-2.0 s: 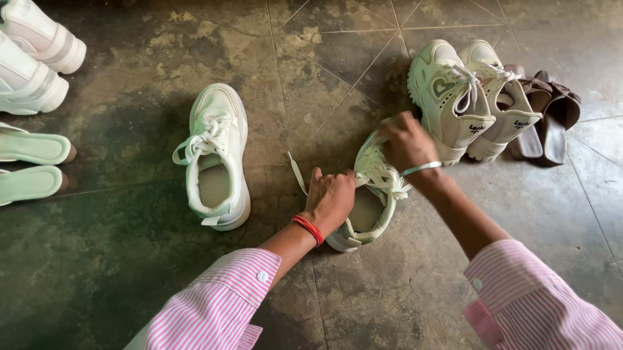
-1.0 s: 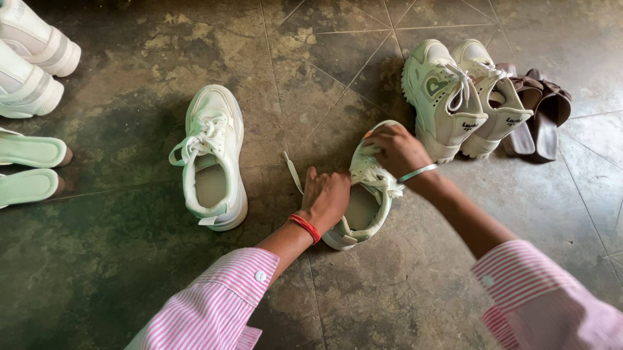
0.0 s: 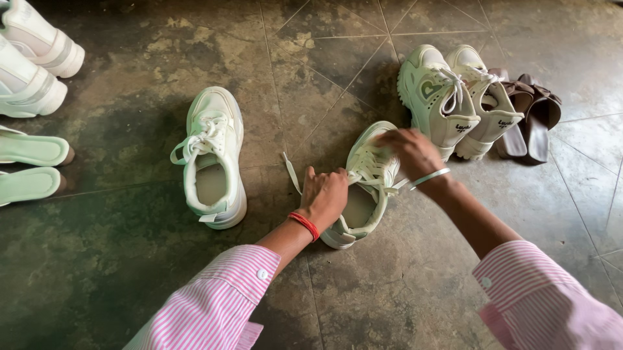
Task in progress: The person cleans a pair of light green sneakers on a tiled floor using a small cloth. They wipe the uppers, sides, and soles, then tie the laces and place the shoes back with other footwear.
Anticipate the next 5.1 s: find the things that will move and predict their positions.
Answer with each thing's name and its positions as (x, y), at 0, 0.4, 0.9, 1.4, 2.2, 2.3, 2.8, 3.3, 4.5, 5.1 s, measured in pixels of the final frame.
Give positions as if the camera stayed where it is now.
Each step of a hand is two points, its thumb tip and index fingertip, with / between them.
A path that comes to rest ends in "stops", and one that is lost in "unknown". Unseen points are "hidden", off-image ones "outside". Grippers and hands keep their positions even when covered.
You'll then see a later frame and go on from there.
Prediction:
light green sneaker: (364, 187) (364, 185) (363, 184) (362, 184) (368, 183) (364, 183) (356, 181) (355, 178) (339, 174) (346, 171)
small green and orange cloth: (384, 146) (389, 145) (408, 147) (397, 138) (402, 150) (393, 175) (390, 153) (395, 121) (358, 155) (366, 198)
left hand: (339, 180)/(340, 186) (340, 179)/(342, 185) (339, 176)/(339, 183) (337, 177)/(336, 186) (358, 165)/(359, 157) (359, 164)/(358, 156) (345, 159)/(346, 162) (330, 158)/(340, 147) (314, 167)/(321, 145) (318, 168)/(327, 145)
right hand: (396, 148)/(376, 143) (401, 147)/(384, 149) (407, 153)/(407, 136) (391, 142)/(400, 127) (399, 155)/(405, 154) (392, 180)/(396, 175) (393, 144)/(399, 152) (393, 118)/(404, 126) (355, 152)/(366, 157) (360, 196)/(368, 196)

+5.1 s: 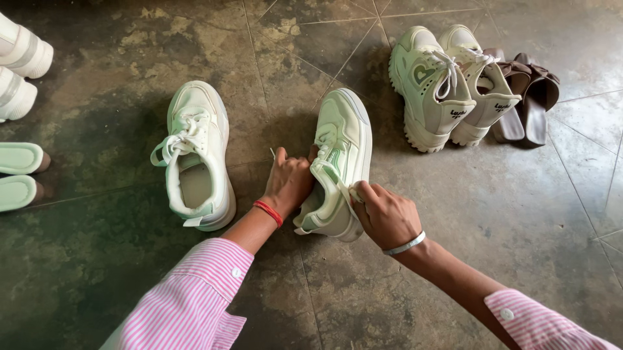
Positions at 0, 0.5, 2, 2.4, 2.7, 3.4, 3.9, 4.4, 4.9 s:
light green sneaker: (337, 167) (341, 168) (360, 174) (356, 174) (379, 150) (362, 125) (349, 119) (358, 117) (377, 127)
small green and orange cloth: (356, 194) (366, 146) (390, 158) (390, 177) (448, 138) (357, 46) (373, 66) (368, 51) (374, 54)
left hand: (307, 166)/(315, 142) (308, 164)/(315, 148) (357, 238)/(334, 221) (362, 234)/(359, 230) (398, 166)/(399, 158) (353, 83)/(362, 88) (337, 90)/(350, 92) (347, 78)/(359, 79) (375, 92)/(385, 96)
right hand: (350, 192)/(359, 192) (363, 141)/(372, 138) (378, 167)/(388, 157) (383, 175)/(388, 173) (454, 119)/(460, 114) (365, 53)/(359, 31) (348, 103)/(354, 62) (366, 66)/(376, 38) (391, 42)/(399, 58)

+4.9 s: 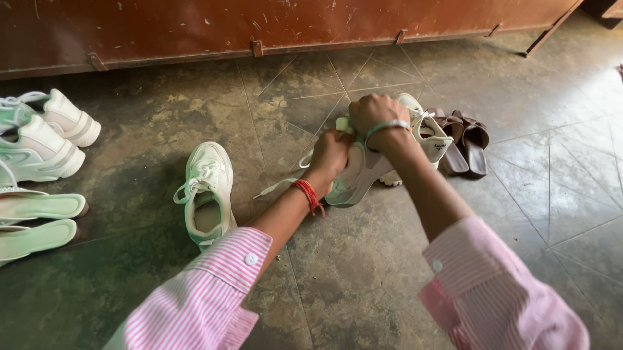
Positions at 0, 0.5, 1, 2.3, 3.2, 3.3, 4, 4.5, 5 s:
light green sneaker: (355, 165) (338, 160) (335, 158) (361, 163) (341, 159) (339, 158) (336, 159) (347, 164) (342, 159)
small green and orange cloth: (340, 107) (344, 109) (339, 108) (367, 110) (355, 135) (354, 135) (340, 127) (348, 114) (349, 116)
left hand: (347, 135)/(355, 139) (329, 128)/(338, 130) (325, 126)/(335, 126) (348, 132)/(349, 145) (332, 131)/(336, 137) (326, 126)/(329, 138) (320, 125)/(330, 136) (334, 129)/(341, 136) (331, 104)/(340, 115)
right hand: (354, 101)/(362, 112) (338, 141)/(343, 114) (332, 150)/(339, 117) (370, 111)/(383, 107) (339, 163)/(344, 139) (343, 162)/(338, 142) (339, 141)/(332, 122) (354, 122)/(354, 99) (348, 131)/(342, 111)

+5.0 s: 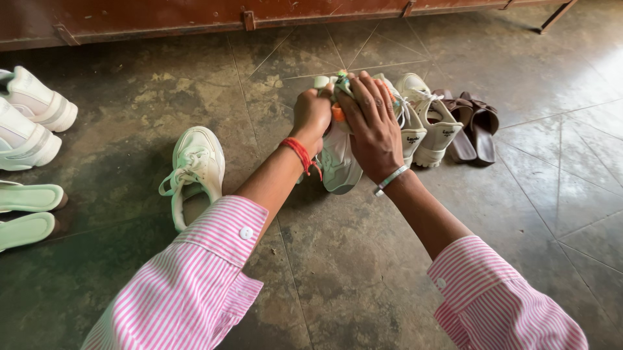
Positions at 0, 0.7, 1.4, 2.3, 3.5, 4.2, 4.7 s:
light green sneaker: (340, 143) (337, 114) (333, 118) (338, 124) (343, 167) (344, 174) (350, 176)
small green and orange cloth: (349, 97) (345, 120) (334, 169) (346, 190) (369, 173) (384, 201) (427, 173)
left hand: (329, 84)/(339, 96) (312, 67)/(320, 83) (301, 75)/(309, 87) (310, 81)/(317, 93) (328, 183)/(330, 175) (335, 159)/(327, 161) (325, 101)/(312, 121)
right hand: (347, 114)/(341, 91) (347, 137)/(335, 115) (346, 182)/(333, 169) (354, 205)/(345, 193) (362, 167)/(375, 170) (370, 178)/(373, 176) (404, 148)/(397, 156)

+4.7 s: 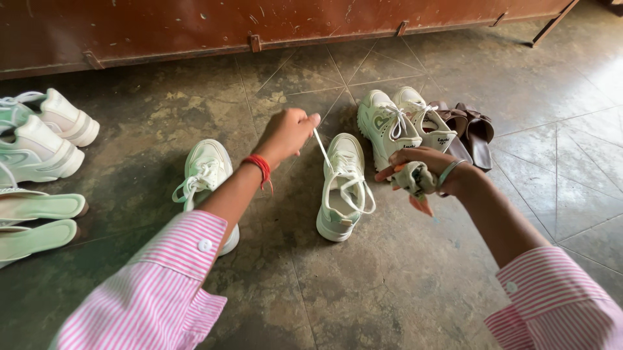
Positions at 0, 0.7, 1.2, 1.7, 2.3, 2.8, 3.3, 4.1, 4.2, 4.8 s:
small green and orange cloth: (416, 183) (380, 233) (439, 148) (399, 130) (407, 128) (424, 134) (385, 181) (400, 202) (403, 204) (387, 209)
left hand: (317, 118)/(306, 136) (310, 120)/(302, 135) (343, 69)/(325, 62) (400, 81)/(389, 84) (379, 92)/(378, 112) (304, 90)/(304, 114) (340, 187)/(342, 170) (336, 165)/(341, 160) stops
right hand: (393, 160)/(388, 167) (362, 205)/(370, 212) (415, 113)/(411, 108) (379, 97)/(378, 102) (395, 83)/(392, 101) (425, 103)/(420, 112) (368, 167)/(355, 156) (381, 194)/(381, 175) (388, 191)/(392, 176) (369, 174)/(371, 168)

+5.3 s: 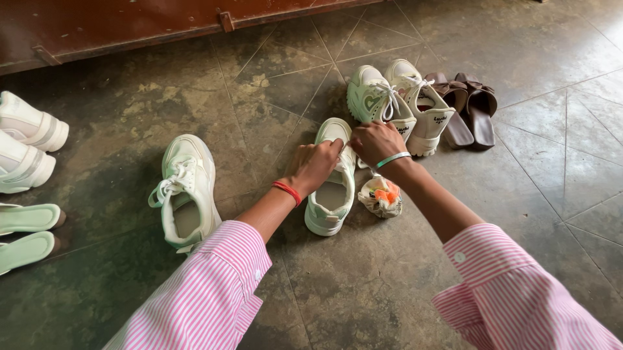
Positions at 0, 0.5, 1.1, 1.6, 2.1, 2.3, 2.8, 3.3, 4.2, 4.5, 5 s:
left hand: (336, 152)/(336, 149) (339, 155)/(333, 159) (335, 152)/(333, 151) (335, 151)/(334, 151) (333, 151)/(334, 152) (334, 150)/(334, 152) (320, 153)/(323, 155) (326, 128)/(328, 141) (329, 152)/(320, 156) (327, 135)/(334, 151) (338, 156)/(334, 151)
right hand: (351, 144)/(356, 142) (344, 153)/(348, 152) (353, 152)/(353, 158) (367, 163)/(377, 132) (331, 181)/(342, 149) (331, 172)/(345, 165) (366, 171)/(372, 171) (358, 144)/(357, 150) (350, 151)/(351, 158) (351, 153)/(349, 152) (347, 151)/(352, 151)

